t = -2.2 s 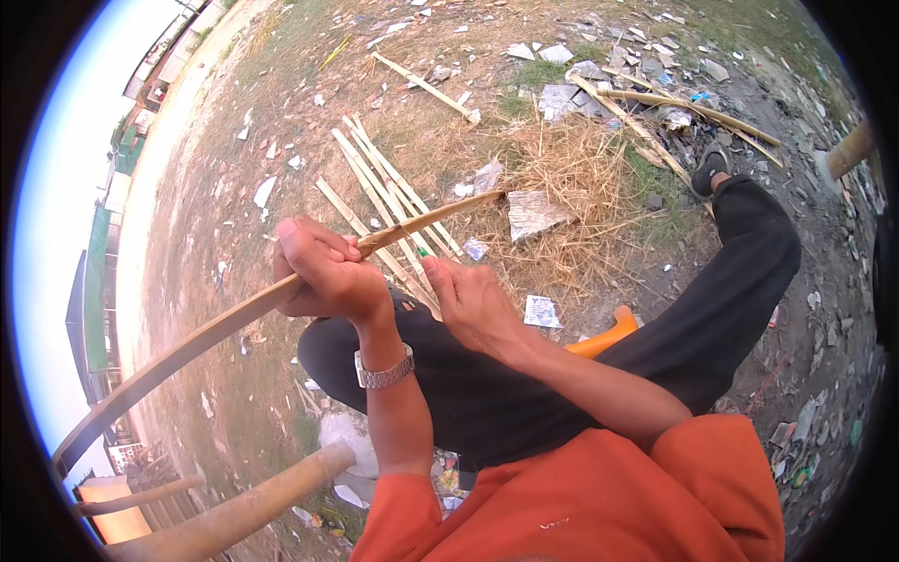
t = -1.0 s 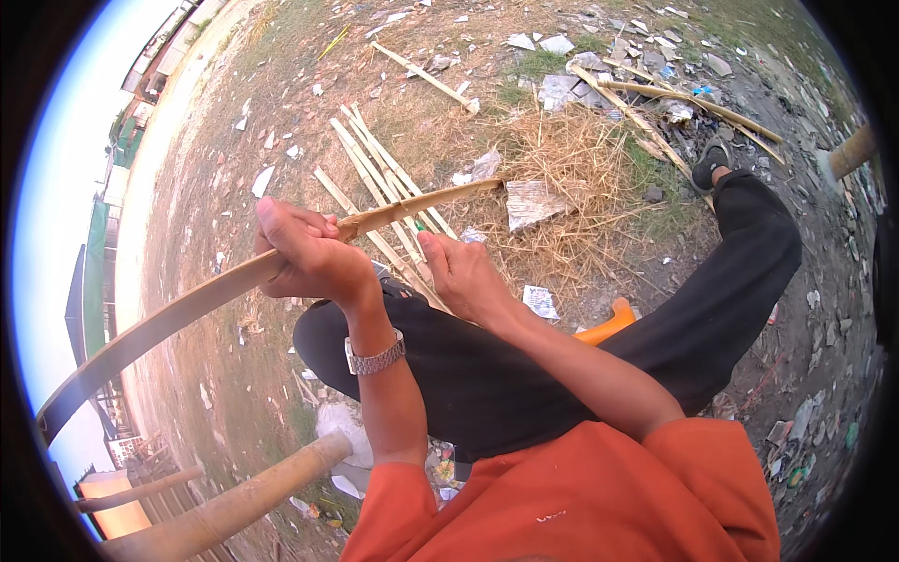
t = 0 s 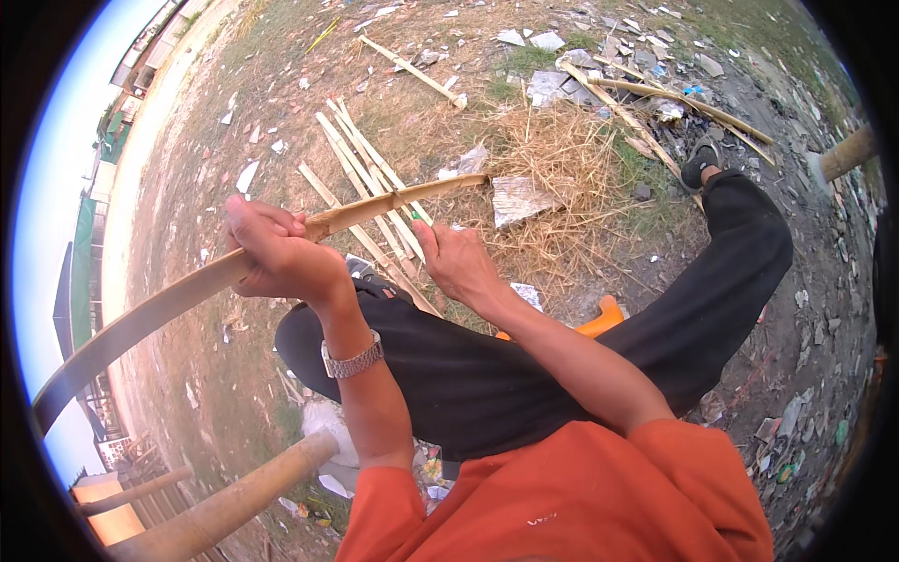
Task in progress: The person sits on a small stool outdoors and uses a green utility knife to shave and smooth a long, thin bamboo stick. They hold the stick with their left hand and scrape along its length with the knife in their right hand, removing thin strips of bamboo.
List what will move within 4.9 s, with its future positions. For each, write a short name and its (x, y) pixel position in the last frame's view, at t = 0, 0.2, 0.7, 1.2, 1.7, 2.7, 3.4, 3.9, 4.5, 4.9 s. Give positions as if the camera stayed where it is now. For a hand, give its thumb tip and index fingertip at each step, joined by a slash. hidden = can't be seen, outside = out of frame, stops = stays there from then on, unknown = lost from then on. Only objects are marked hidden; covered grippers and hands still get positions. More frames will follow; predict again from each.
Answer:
long split bamboo strip: (319, 225) (320, 227) (309, 229) (322, 230) (334, 220) (345, 222) (337, 215) (330, 219) (325, 221) (342, 214)
green utility knife: (414, 215) (423, 216) (399, 222) (432, 204) (448, 202) (424, 215) (428, 203) (434, 203) (432, 200) (467, 214)
left hand: (232, 201)/(277, 234) (230, 202)/(276, 238) (224, 204)/(265, 238) (233, 197)/(270, 237) (238, 195)/(286, 234) (230, 207)/(283, 233) (223, 202)/(275, 234) (213, 196)/(269, 232) (210, 201)/(263, 236) (220, 197)/(280, 240)
right hand: (426, 224)/(437, 245) (431, 227)/(446, 248) (411, 224)/(428, 247) (438, 211)/(453, 242) (449, 203)/(459, 241) (429, 228)/(439, 237) (435, 222)/(447, 233) (440, 211)/(453, 222) (439, 216)/(453, 230) (471, 222)/(481, 239)

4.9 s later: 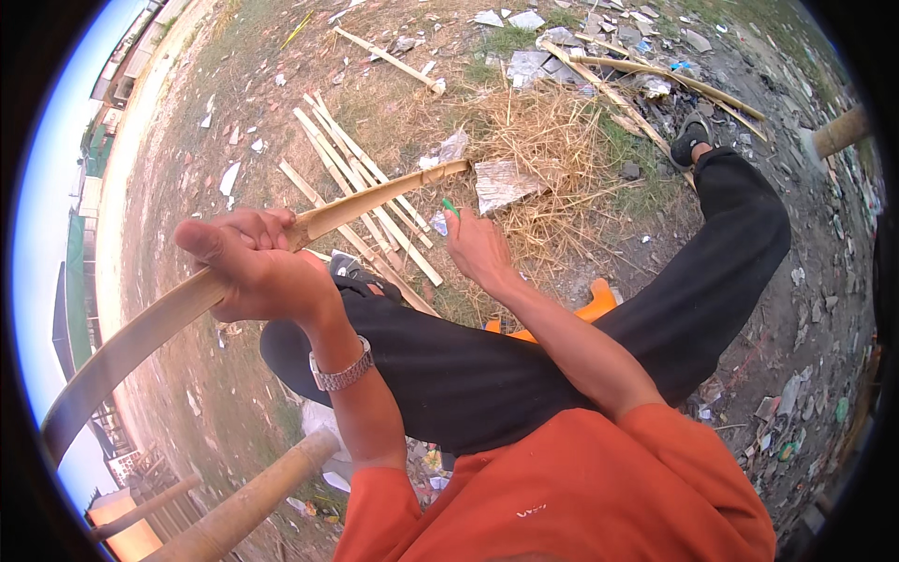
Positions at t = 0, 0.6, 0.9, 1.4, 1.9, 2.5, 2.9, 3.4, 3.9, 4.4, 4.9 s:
green utility knife: (448, 205) (444, 191) (428, 182) (450, 190) (456, 171) (369, 252) (413, 221) (376, 257) (360, 270) (397, 228) (438, 207)
left hand: (178, 227)/(245, 260) (189, 266)/(246, 297) (189, 270)/(237, 299) (229, 253)/(264, 299) (244, 262)/(263, 307) (233, 247)/(267, 284) (224, 244)/(262, 285) (228, 243)/(268, 284) (229, 248)/(268, 280) (221, 246)/(260, 273) (219, 245)/(253, 286)
right hand: (452, 213)/(465, 230) (453, 195)/(459, 221) (437, 188)/(448, 213) (454, 197)/(465, 216) (459, 177)/(468, 205) (380, 260)/(402, 280) (412, 236)/(427, 255) (380, 269)/(400, 292) (369, 281)/(391, 298) (404, 242)/(423, 259) (438, 211)/(450, 236)

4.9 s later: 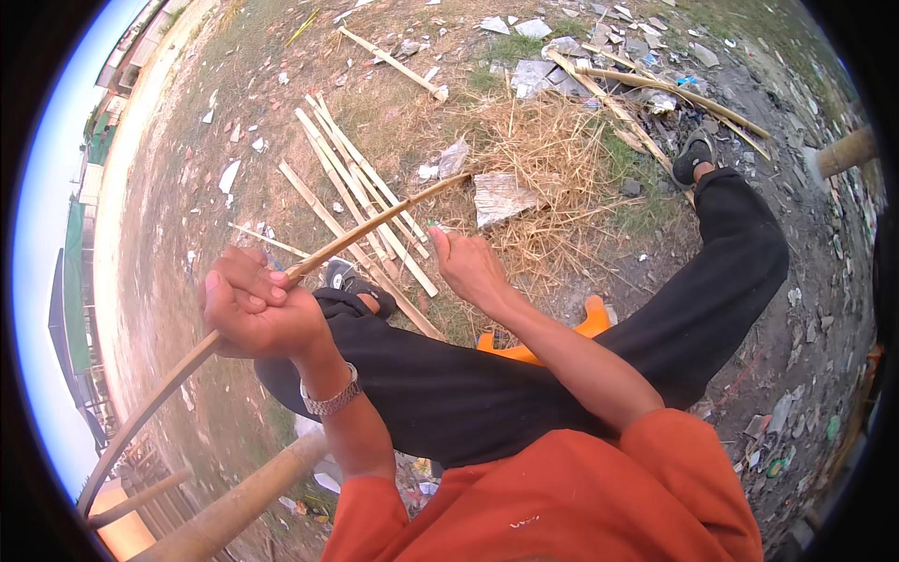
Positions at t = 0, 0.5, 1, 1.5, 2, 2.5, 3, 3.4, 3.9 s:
green utility knife: (431, 225) (441, 215) (460, 210) (391, 251) (398, 252) (392, 259) (385, 246) (428, 220) (434, 222)
left hand: (211, 277)/(246, 316) (219, 280)/(258, 320) (217, 291)/(255, 331) (247, 296)/(264, 327) (253, 296)/(270, 328) (247, 290)/(271, 330) (231, 286)/(259, 326) (223, 277)/(252, 320) (229, 281)/(258, 327)
right hand: (431, 229)/(443, 253) (442, 222)/(451, 247) (465, 210)/(475, 231) (401, 252)/(426, 287) (401, 258)/(420, 286) (397, 267)/(416, 293) (393, 250)/(409, 274) (430, 221)/(443, 256) (437, 222)/(454, 259)

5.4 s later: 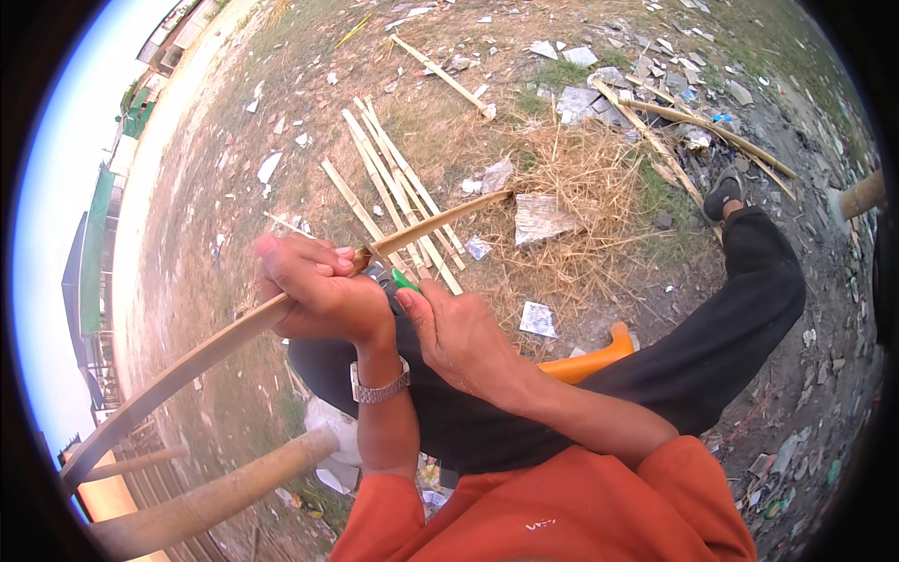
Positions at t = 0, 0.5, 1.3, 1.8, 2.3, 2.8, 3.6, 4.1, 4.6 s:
green utility knife: (402, 281) (417, 268) (447, 233) (442, 236) (482, 234) (487, 228) (498, 236) (424, 241) (411, 252)
left hand: (261, 241)/(313, 275) (268, 240)/(320, 275) (271, 239)/(314, 278) (263, 232)/(298, 272) (270, 230)/(304, 280) (276, 233)/(308, 282) (269, 235)/(307, 276) (236, 231)/(296, 266) (249, 321)/(306, 255)
right hand: (406, 297)/(426, 310) (427, 280)/(441, 294) (455, 247)/(466, 267) (452, 245)/(464, 263) (482, 236)/(492, 262) (485, 231)/(490, 253) (505, 237)/(507, 256) (426, 252)/(438, 266) (415, 269)/(429, 285)

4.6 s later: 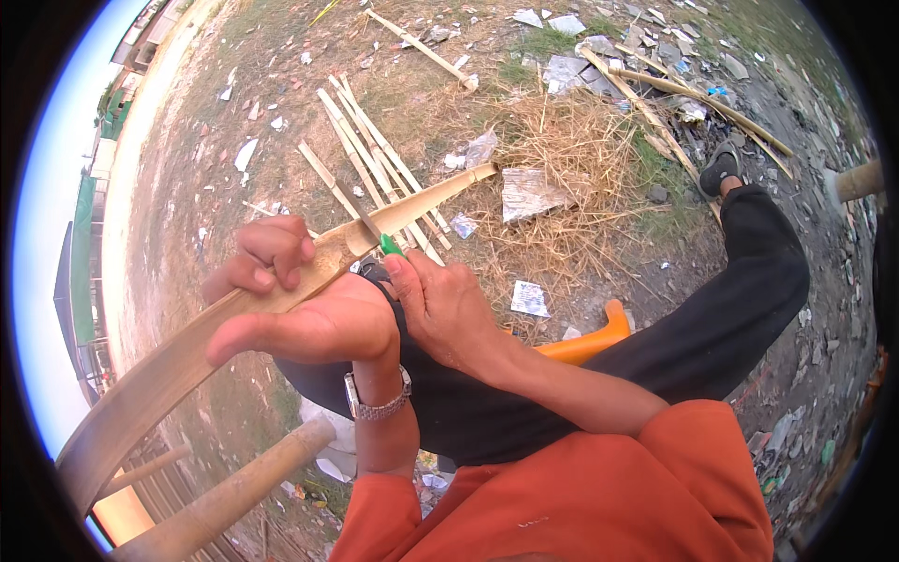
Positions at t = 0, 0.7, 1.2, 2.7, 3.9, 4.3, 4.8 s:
long split bamboo strip: (327, 256) (323, 256) (317, 260) (310, 247) (300, 260) stops
green utility knife: (388, 244) (390, 233) (397, 232) (466, 192) (402, 230) (385, 232) (419, 221)
left hand: (204, 366)/(260, 274) (193, 333)/(256, 266) (179, 330)/(252, 278) (170, 314)/(237, 272) (173, 312)/(240, 281) (180, 302)/(244, 270) (188, 295)/(250, 267)
right hand: (392, 265)/(410, 279) (397, 252)/(415, 273) (415, 246)/(429, 271) (472, 196)/(483, 225) (412, 237)/(431, 263) (394, 246)/(416, 265) (429, 230)/(446, 251)

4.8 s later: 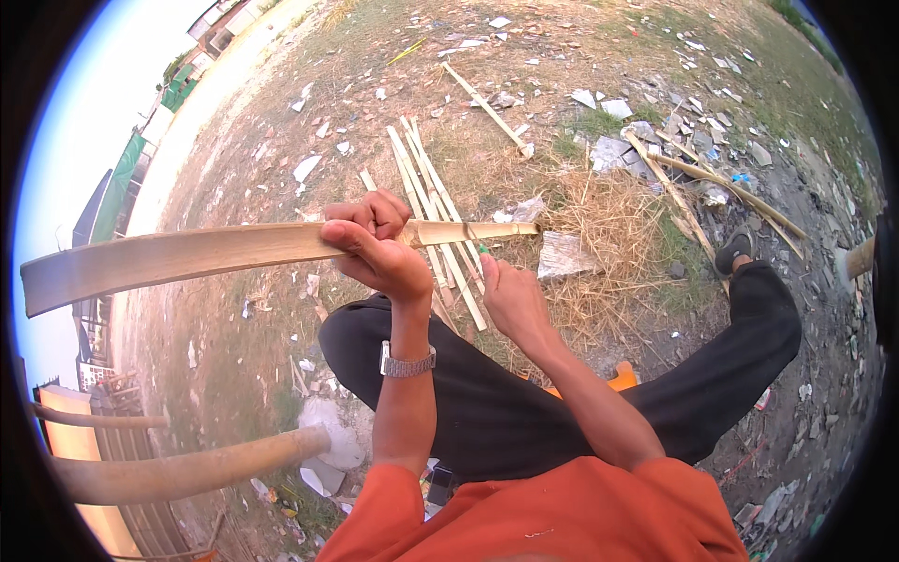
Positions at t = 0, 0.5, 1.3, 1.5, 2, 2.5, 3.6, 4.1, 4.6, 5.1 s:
green utility knife: (480, 250) (483, 248) (470, 248) (493, 250) (496, 245) (498, 242) (536, 242) (522, 240) (528, 223) (520, 237)
left hand: (322, 225)/(367, 230) (335, 222)/(375, 229) (322, 228)/(366, 232) (321, 229)/(364, 234) (317, 229)/(360, 232) (306, 232)/(353, 236) (320, 229)/(363, 232) (310, 228)/(355, 230) (309, 226)/(359, 227) (305, 249)/(357, 241)
right hand: (489, 258)/(496, 280) (489, 253)/(492, 277) (483, 254)/(489, 279) (494, 253)/(499, 278) (495, 251)/(498, 271) (496, 250)/(502, 270) (539, 249)/(536, 269) (524, 242)/(533, 260) (533, 223)/(536, 248) (533, 239)/(545, 256)

